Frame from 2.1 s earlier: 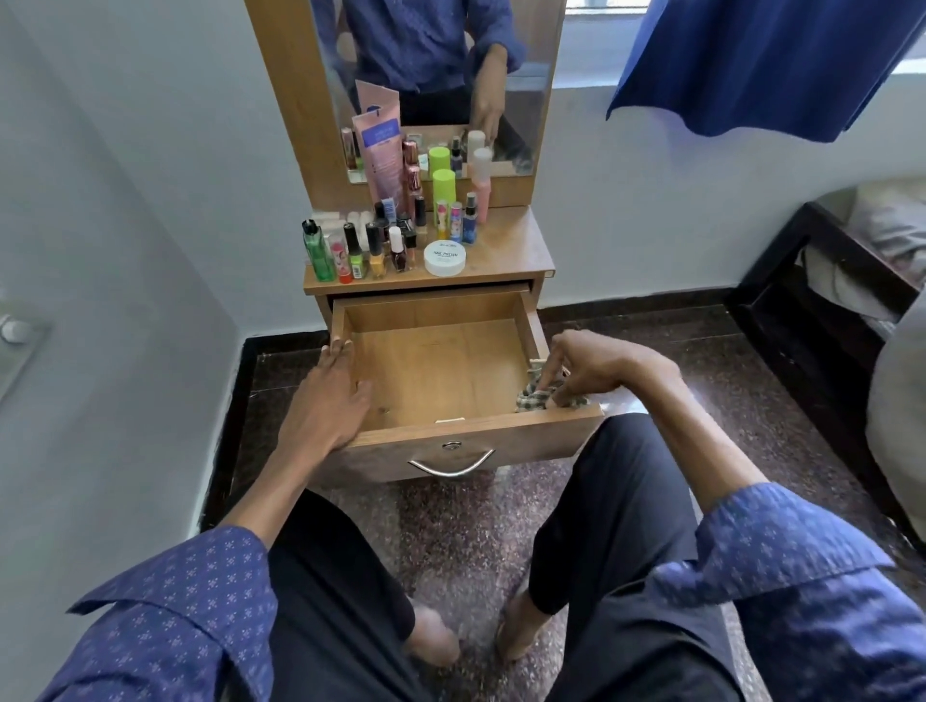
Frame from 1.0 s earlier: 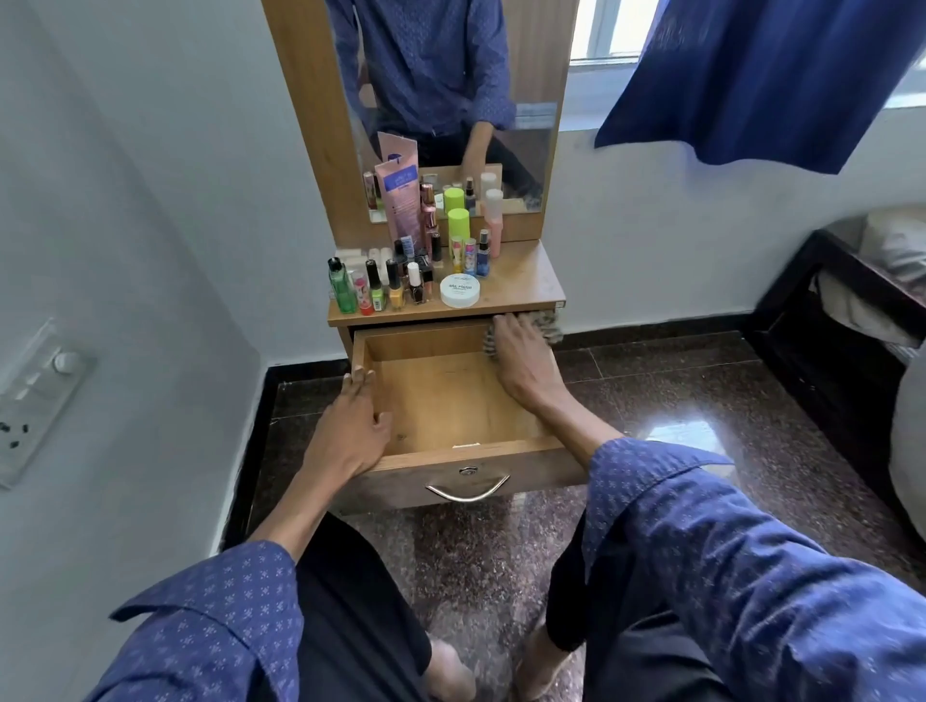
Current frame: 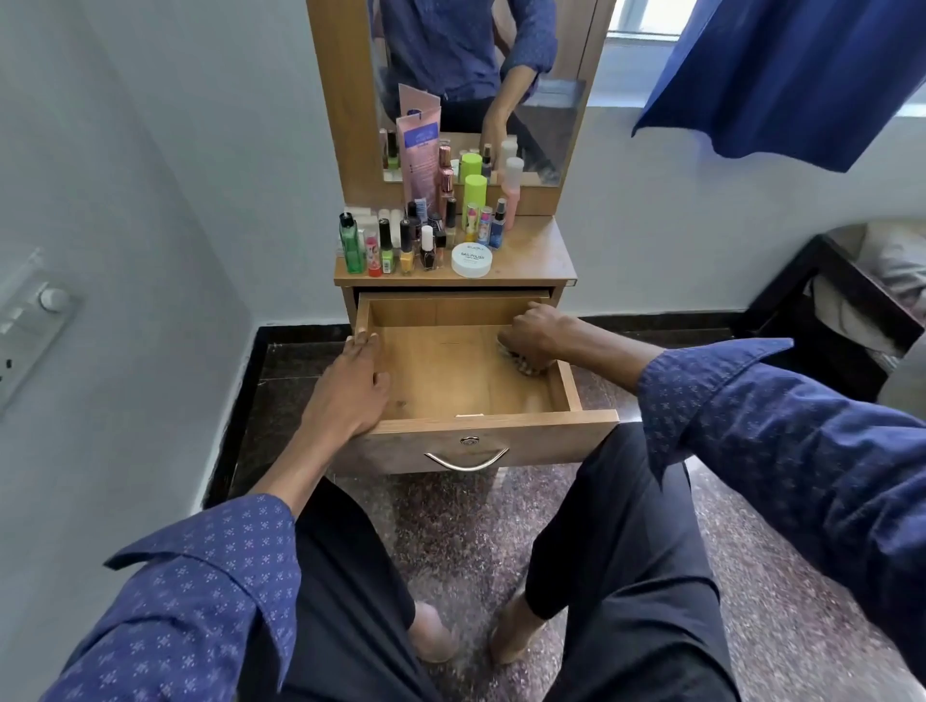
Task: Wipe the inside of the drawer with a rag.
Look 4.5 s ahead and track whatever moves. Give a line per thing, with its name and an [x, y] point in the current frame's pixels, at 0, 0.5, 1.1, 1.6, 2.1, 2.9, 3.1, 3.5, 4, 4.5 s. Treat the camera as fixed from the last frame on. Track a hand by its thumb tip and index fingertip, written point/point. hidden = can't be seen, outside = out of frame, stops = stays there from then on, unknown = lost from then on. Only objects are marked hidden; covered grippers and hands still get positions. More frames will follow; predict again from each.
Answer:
checkered rag: [521, 356] [544, 393] [557, 403] [518, 355] [548, 404] [519, 408] [511, 409] [516, 409] [476, 408] [501, 404]
right hand: [527, 354]/[515, 343] [543, 385]/[535, 380] [556, 388]/[568, 398] [532, 363]/[529, 356] [526, 397]/[539, 398] [496, 408]/[483, 415] [500, 409]/[492, 413] [492, 405]/[488, 414] [472, 408]/[471, 418] [510, 409]/[497, 411]

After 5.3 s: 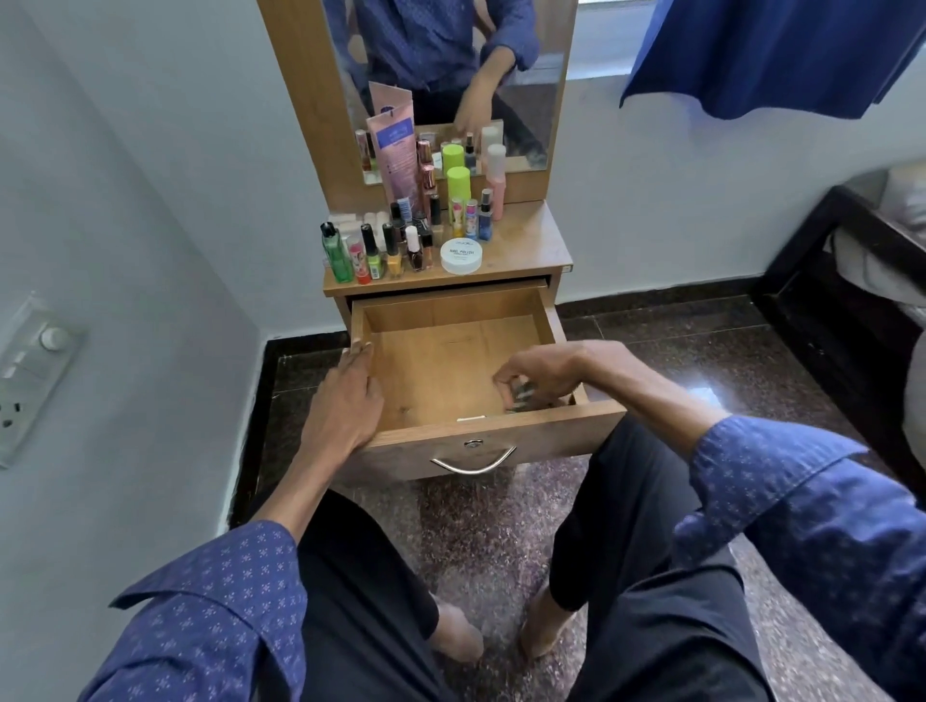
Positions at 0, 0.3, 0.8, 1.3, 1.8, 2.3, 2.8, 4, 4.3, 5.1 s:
checkered rag: [530, 395] [534, 393] [445, 405] [422, 410] [381, 403] [376, 411] [381, 407] [389, 411] [392, 334] [457, 331]
left hand: [370, 375]/[368, 345] [371, 375]/[367, 346] [359, 360]/[364, 341] [341, 335]/[365, 338] [347, 332]/[373, 344] [345, 335]/[367, 339] [339, 327]/[360, 339] [361, 336]/[360, 360] [358, 337]/[378, 368] [368, 344]/[364, 339]
right hand: [532, 404]/[516, 404] [539, 401]/[509, 402] [444, 418]/[430, 412] [417, 420]/[400, 414] [381, 386]/[388, 388] [393, 408]/[374, 393] [403, 405]/[389, 384] [385, 402]/[387, 396] [403, 327]/[411, 318] [462, 352]/[460, 327]

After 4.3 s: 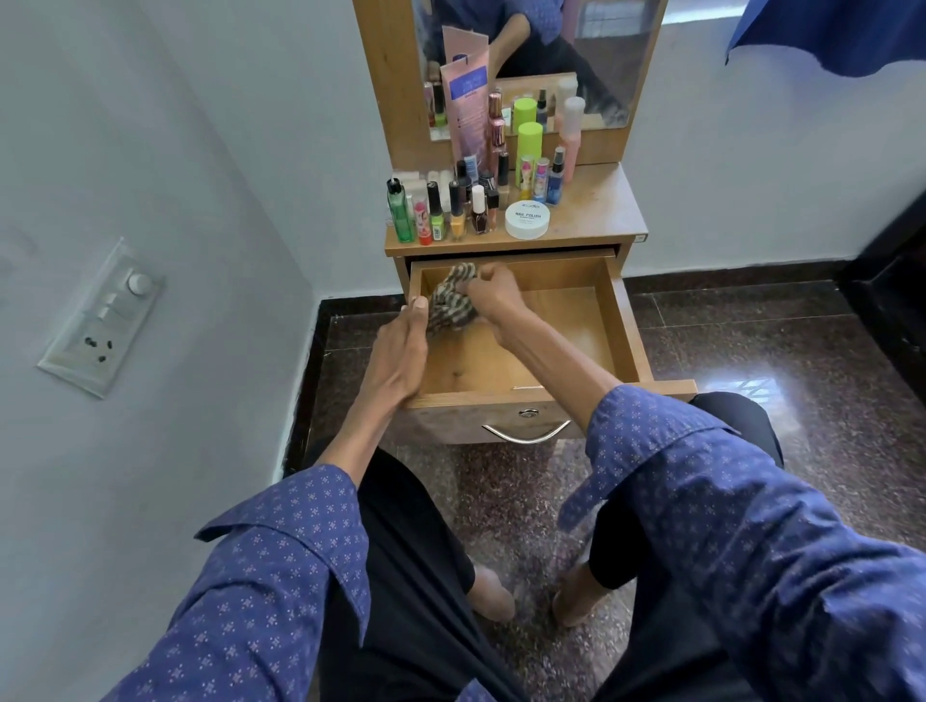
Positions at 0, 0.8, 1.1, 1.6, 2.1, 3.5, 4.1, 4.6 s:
checkered rag: [451, 297] [516, 298] [538, 299] [444, 304] [567, 298] [448, 375] [605, 373] [521, 379]
left hand: [420, 297]/[436, 331] [430, 305]/[423, 301] [435, 311]/[427, 302] [433, 313]/[429, 301] [438, 316]/[429, 303] [435, 328]/[428, 304] stops
right hand: [463, 290]/[471, 282] [520, 320]/[519, 294] [551, 302]/[557, 295] [459, 338]/[442, 304] [573, 317]/[576, 290] [462, 375]/[454, 367] [596, 359]/[595, 360] [532, 368]/[521, 379]

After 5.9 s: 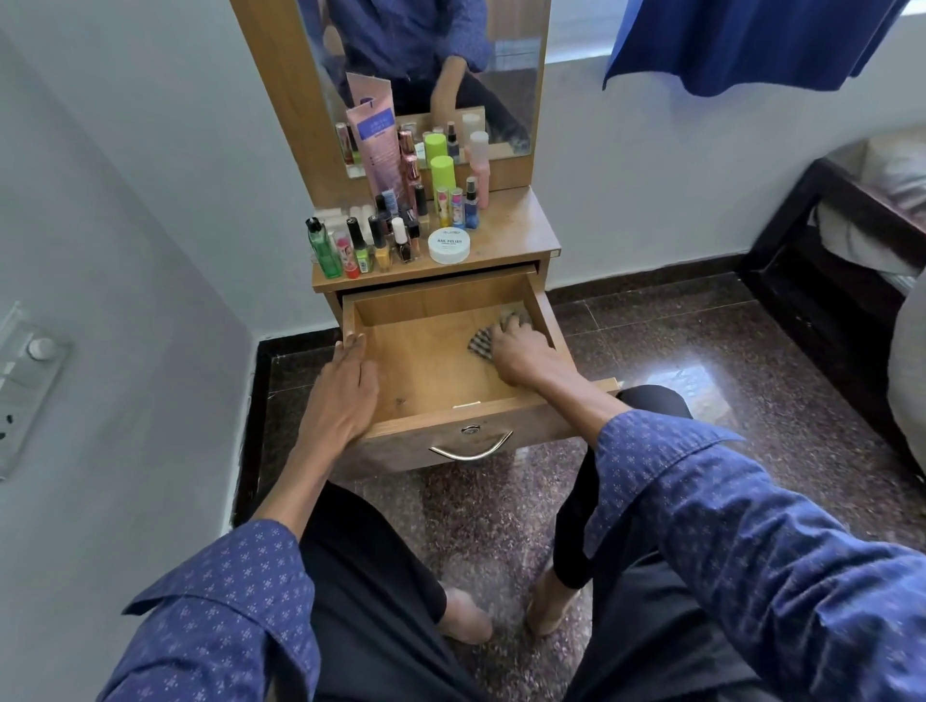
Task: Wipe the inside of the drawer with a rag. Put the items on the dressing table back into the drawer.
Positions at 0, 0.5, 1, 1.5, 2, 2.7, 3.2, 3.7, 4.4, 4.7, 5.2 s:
checkered rag: [489, 337] [481, 327] [391, 391] [500, 320] [393, 346] [402, 399] [504, 227] [504, 211] [531, 206] stops
pink lotion tube: [378, 146] [378, 146] [378, 146] [378, 146] [378, 146] [378, 146] [378, 146] [378, 146] [378, 139] [376, 132] [377, 61]
left hand: [366, 357]/[360, 336] [370, 361]/[360, 338] [371, 363]/[362, 337] [370, 361]/[361, 337] [366, 361]/[358, 337] [367, 362]/[358, 338] [386, 355]/[357, 333] [380, 344]/[360, 323] [371, 140]/[339, 128] [352, 113]/[340, 108] [360, 26]/[324, 28]
right hand: [506, 352]/[502, 327] [501, 348]/[508, 321] [405, 402]/[398, 395] [479, 341]/[484, 331] [414, 346]/[410, 337] [424, 395]/[395, 401] [519, 243]/[500, 212] [506, 230]/[507, 199] [451, 185]/[446, 164] [467, 190]/[460, 174] [441, 171]/[458, 139]

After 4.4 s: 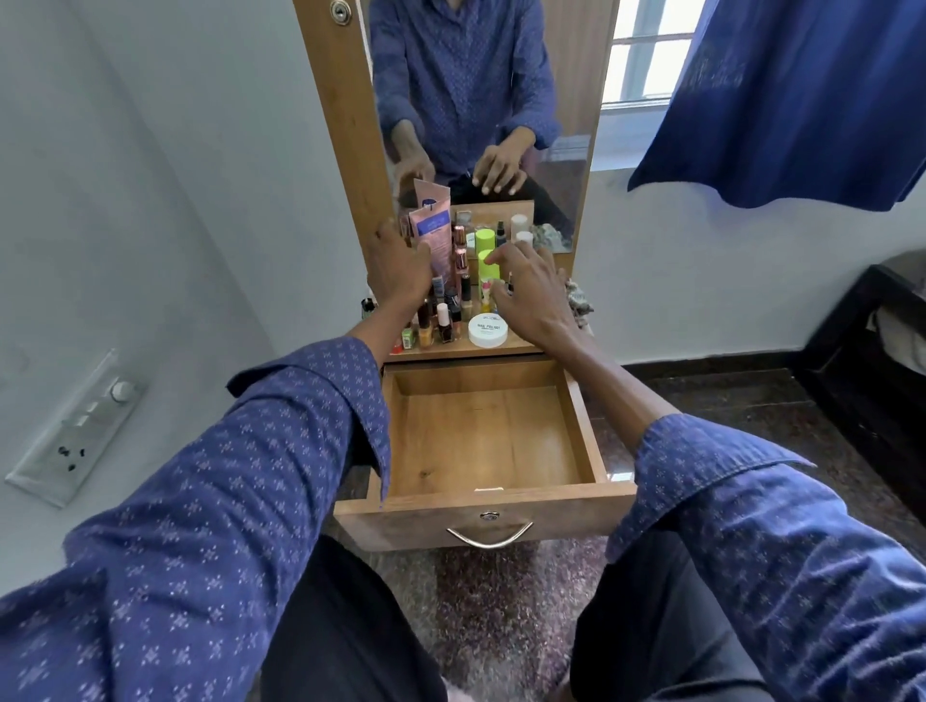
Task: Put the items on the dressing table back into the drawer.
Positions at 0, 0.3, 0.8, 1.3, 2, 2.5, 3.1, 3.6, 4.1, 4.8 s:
pink lotion tube: [433, 237] [432, 232] [438, 186] [521, 358] [528, 429] [547, 435] [547, 439] [533, 445] stops
clear plastic box of press-on nails: [390, 297] [390, 297] [390, 297] [390, 297] [390, 297] [390, 297] [390, 297] [390, 297] [390, 297] [361, 310]
left hand: [426, 239]/[400, 227] [413, 216]/[403, 212] [426, 162]/[397, 160] [504, 316]/[494, 326] [530, 444]/[518, 443] [550, 453]/[544, 454] [543, 461]/[539, 458] [462, 369]/[452, 397] [334, 322]/[328, 336] [351, 320]/[345, 326]
right hand: [493, 282]/[491, 264] [508, 288]/[503, 273] [484, 274]/[502, 248] [505, 373]/[531, 349] [551, 392]/[552, 387] [550, 424]/[536, 415] [564, 421]/[537, 412] [517, 387]/[494, 380] [387, 274]/[397, 274] [349, 276]/[376, 296]

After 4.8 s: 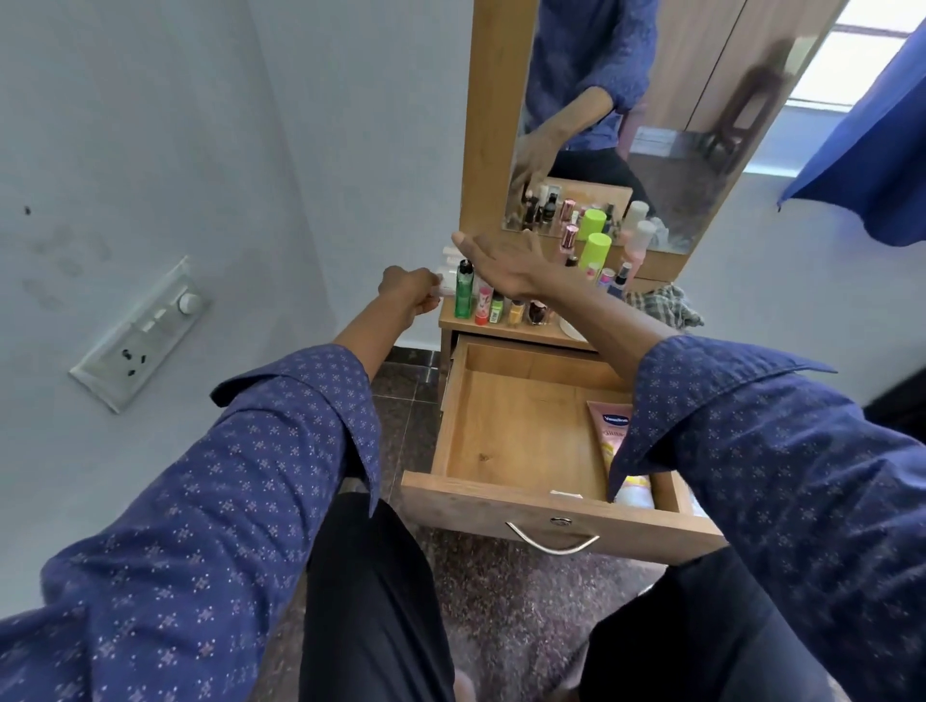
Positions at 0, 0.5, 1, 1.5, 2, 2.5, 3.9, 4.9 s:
clear plastic box of press-on nails: [450, 271] [377, 276] [422, 348] [512, 401] [527, 429] [517, 412] [528, 426] [528, 426]
green nail polish with black cap: [496, 307] [496, 307] [496, 307] [496, 307] [496, 307] [496, 307] [500, 301] [495, 367]
yellow nail polish with black cap: [515, 311] [515, 311] [515, 311] [515, 311] [515, 311] [515, 311] [519, 307] [521, 365]
left hand: [438, 279]/[428, 283] [361, 298]/[347, 306] [395, 377]/[398, 377] [462, 404]/[462, 396] [460, 411]/[471, 389] [460, 414]/[475, 396] [500, 280]/[496, 262] [500, 347]/[496, 341]
right hand: [460, 232]/[473, 258] [489, 262]/[479, 268] [467, 368]/[470, 370] [533, 402]/[518, 410] [552, 392]/[543, 421] [546, 403]/[541, 401] [526, 278]/[534, 258] [537, 343]/[540, 341]

